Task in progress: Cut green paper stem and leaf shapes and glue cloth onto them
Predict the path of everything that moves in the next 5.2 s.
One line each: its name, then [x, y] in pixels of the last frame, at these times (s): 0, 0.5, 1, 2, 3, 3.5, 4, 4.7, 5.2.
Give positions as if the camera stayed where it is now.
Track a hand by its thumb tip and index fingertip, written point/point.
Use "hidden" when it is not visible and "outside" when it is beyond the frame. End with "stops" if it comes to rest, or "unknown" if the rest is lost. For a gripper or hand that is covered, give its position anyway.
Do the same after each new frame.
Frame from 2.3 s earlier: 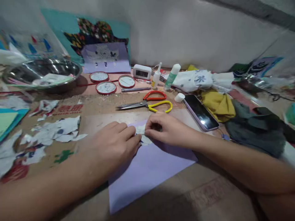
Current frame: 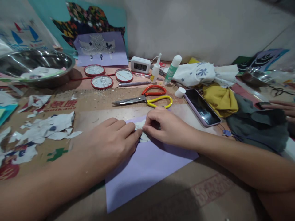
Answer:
left hand: [135, 139]/[138, 135] [136, 139]/[140, 133] [135, 138]/[138, 134] [136, 140]/[138, 135] [134, 139]/[141, 132] [137, 138]/[136, 136] [131, 141]/[133, 144] [134, 137]/[139, 131] [135, 142]/[141, 137]
right hand: [145, 127]/[149, 131] [144, 128]/[149, 131] [145, 123]/[152, 126] [146, 126]/[153, 134] [147, 124]/[155, 133] [147, 124]/[154, 133] [147, 123]/[154, 133] [154, 104]/[150, 115] [150, 108]/[149, 118]

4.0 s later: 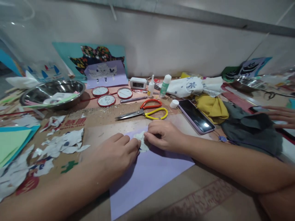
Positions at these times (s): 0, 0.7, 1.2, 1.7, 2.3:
left hand: [132, 152]/[134, 154] [134, 147]/[139, 141] [135, 152]/[141, 147] [137, 152]/[147, 145] [139, 155]/[146, 151]
right hand: [145, 134]/[152, 143] [149, 117]/[148, 127] [147, 120]/[146, 129] stops

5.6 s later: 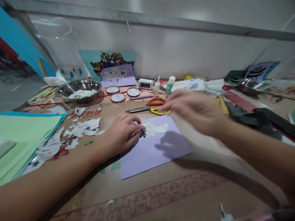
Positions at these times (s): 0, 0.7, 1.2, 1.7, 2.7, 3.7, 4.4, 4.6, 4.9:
purple paper sheet with glued floral cloth: [152, 144] [152, 144] [152, 144] [149, 134] [151, 141] [62, 132] [64, 138] stops
green paper stem cutout: [82, 96] hidden hidden hidden hidden [56, 47] hidden hidden hidden
scissors with red and yellow handles: [149, 107] [149, 107] [149, 107] [149, 107] [149, 107] [149, 107] [151, 107] [152, 109] [167, 99]
left hand: [140, 131]/[145, 129] [142, 136]/[146, 136] [142, 136]/[141, 122] [130, 121]/[136, 115] [78, 91]/[78, 90] [62, 51]/[66, 55] [144, 85]/[135, 90] [141, 91]/[132, 96] [138, 88]/[130, 99]
right hand: [163, 115]/[156, 119] [156, 136]/[151, 136] [161, 123]/[154, 123] [168, 110]/[163, 105] [165, 112]/[160, 110] [117, 112]/[116, 102] [160, 110]/[149, 105] [160, 113]/[151, 107] [152, 108]/[148, 96]

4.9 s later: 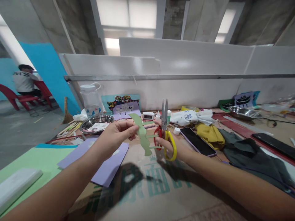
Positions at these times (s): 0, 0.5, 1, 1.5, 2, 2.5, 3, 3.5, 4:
green paper stem cutout: [142, 135] [144, 140] [137, 141] [139, 136] [143, 142] [147, 145] [145, 143] [148, 154] [152, 154]
scissors with red and yellow handles: [165, 130] [161, 144] [162, 151] [161, 154] stops
left hand: [142, 128]/[138, 134] [145, 132]/[137, 135] [135, 126]/[126, 129] [137, 127]/[130, 131] [141, 130]/[134, 132] [145, 134]/[138, 137] [143, 131]/[136, 134] [147, 137]/[140, 140] [150, 140]/[143, 144]
right hand: [154, 138]/[150, 128] [157, 154]/[152, 146] [155, 161]/[151, 151] [153, 165]/[150, 154] [152, 161]/[151, 154] [152, 159]/[150, 153] [151, 158]/[150, 152] [150, 159]/[149, 153] [151, 162]/[149, 154]

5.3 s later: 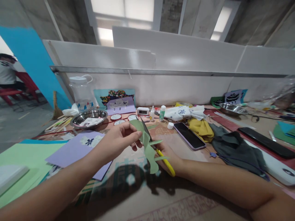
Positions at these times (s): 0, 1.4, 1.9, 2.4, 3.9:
green paper stem cutout: [147, 146] [151, 146] [150, 147] [151, 146] [119, 127]
scissors with red and yellow handles: [153, 145] [153, 145] [153, 144] [153, 145] [142, 142]
left hand: [145, 133]/[137, 137] [145, 133]/[144, 140] [143, 135]/[142, 137] [143, 135]/[142, 137] [126, 116]/[117, 119]
right hand: [143, 156]/[146, 149] [142, 152]/[145, 148] [143, 155]/[146, 148] [144, 153]/[146, 149] [146, 146]/[142, 139]

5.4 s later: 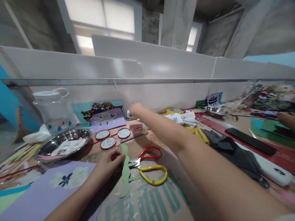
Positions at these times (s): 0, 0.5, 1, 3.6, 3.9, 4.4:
green paper stem cutout: [125, 171] [124, 171] [124, 169] [130, 165] stops
small white digital clock: [131, 114] [130, 114] [131, 124] stops
pale pink paper cutout: [68, 147] [68, 147] [68, 147] hidden [55, 137] [105, 113]
right hand: [120, 110]/[121, 107] [125, 112]/[127, 110] [120, 122]/[121, 118] [131, 159]/[137, 160] stops

